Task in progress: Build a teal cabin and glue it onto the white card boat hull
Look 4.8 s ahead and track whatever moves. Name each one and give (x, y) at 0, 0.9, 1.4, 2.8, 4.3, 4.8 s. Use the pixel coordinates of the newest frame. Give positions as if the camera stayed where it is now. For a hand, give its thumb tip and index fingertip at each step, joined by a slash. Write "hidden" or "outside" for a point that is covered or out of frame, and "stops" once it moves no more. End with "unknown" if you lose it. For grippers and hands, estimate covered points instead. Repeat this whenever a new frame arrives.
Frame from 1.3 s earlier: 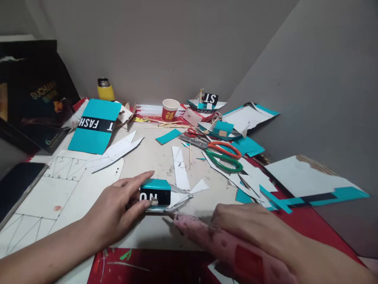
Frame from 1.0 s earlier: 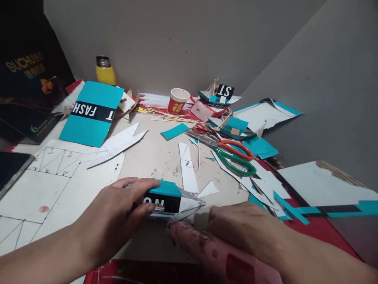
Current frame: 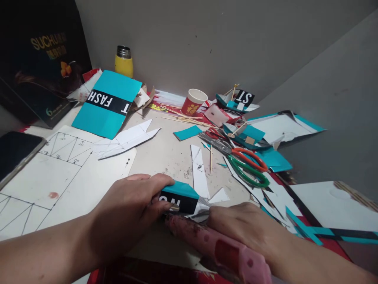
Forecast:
white card boat with teal cabin: (178, 202) (174, 205) (173, 201) (172, 209) (212, 276) outside
pink hot glue gun: (220, 249) (348, 258) hidden (257, 244) stops
left hand: (165, 198)/(175, 188) (164, 213)/(169, 189) (159, 212)/(170, 176) (155, 219)/(177, 174) (183, 263)/(193, 211) outside/(220, 218)
right hand: (208, 242)/(221, 253) (288, 260)/(235, 223) unknown

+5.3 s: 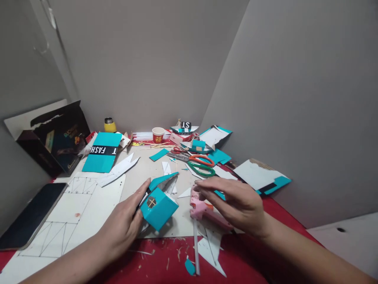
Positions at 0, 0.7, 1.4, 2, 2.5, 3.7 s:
white card boat with teal cabin: (157, 205) (147, 181) (149, 177) (150, 185) (156, 194) (167, 188)
pink hot glue gun: (203, 208) (202, 207) (214, 194) (226, 181) (219, 187) (232, 203)
left hand: (144, 206)/(150, 179) (149, 184)/(144, 171) (151, 187)/(149, 180) (155, 192)/(151, 185) (158, 195)/(155, 191) (207, 212)/(190, 196)
right hand: (204, 193)/(194, 186) (216, 215)/(215, 208) unknown

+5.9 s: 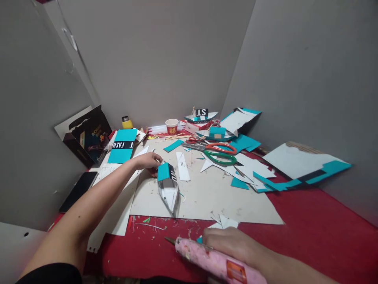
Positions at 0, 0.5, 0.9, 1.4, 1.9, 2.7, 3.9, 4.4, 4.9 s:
white card boat with teal cabin: (167, 180) (164, 180) (162, 183) (158, 191) (154, 192) (155, 193) (158, 188) stops
pink hot glue gun: (220, 264) (229, 225) (235, 198) (229, 190) (211, 191) (189, 192) (195, 195) (188, 190) (195, 201)
left hand: (166, 165)/(166, 165) (152, 178)/(150, 181) (148, 183)/(139, 188) (142, 189)/(143, 198) (137, 197)/(135, 195) (147, 200)/(148, 207) (148, 199)/(153, 196) (146, 197)/(152, 196) (147, 195)/(152, 194)

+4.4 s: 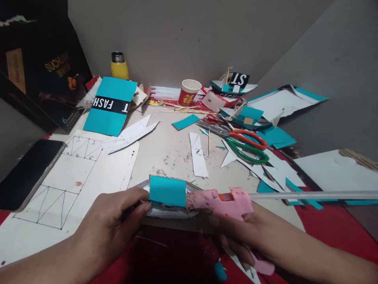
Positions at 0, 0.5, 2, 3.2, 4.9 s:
pink hot glue gun: (223, 205) (246, 238) (309, 236) (252, 215) (252, 215)
left hand: (146, 205)/(154, 203) (147, 202)/(154, 198) (148, 209)/(153, 208) (152, 222)/(158, 219) (155, 223)/(161, 227)
right hand: (199, 214)/(226, 247) (218, 255)/(193, 229) (268, 233)/(235, 209) (186, 216)/(185, 228) (188, 225)/(169, 222)

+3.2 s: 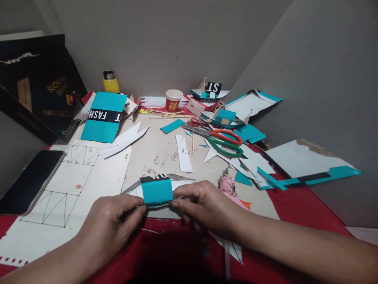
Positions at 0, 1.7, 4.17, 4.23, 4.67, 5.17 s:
white card boat with teal cabin: (158, 192) (159, 194) (208, 190) (208, 191) (180, 189) (176, 174)
left hand: (143, 211)/(149, 209) (146, 212)/(153, 216) unknown
right hand: (172, 204)/(172, 214) (174, 212)/(158, 211) (225, 169)/(215, 176) (221, 171)/(218, 181) (207, 172)/(205, 180) (240, 160)/(208, 156)

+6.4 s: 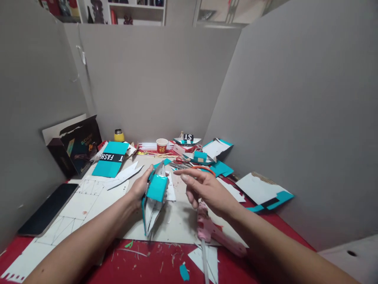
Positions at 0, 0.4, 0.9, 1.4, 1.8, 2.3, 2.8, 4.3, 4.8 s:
white card boat with teal cabin: hidden (150, 186) (160, 185) (188, 161) (196, 164) (180, 178) (166, 188) (162, 184) (175, 195)
right hand: (179, 175)/(172, 174) (177, 189)/(181, 198) (164, 195)/(168, 205) (190, 172)/(195, 183) (200, 175)/(206, 185) (189, 188)/(189, 196) (182, 198)/(189, 208) (192, 184)/(187, 186) (185, 202)/(186, 209)

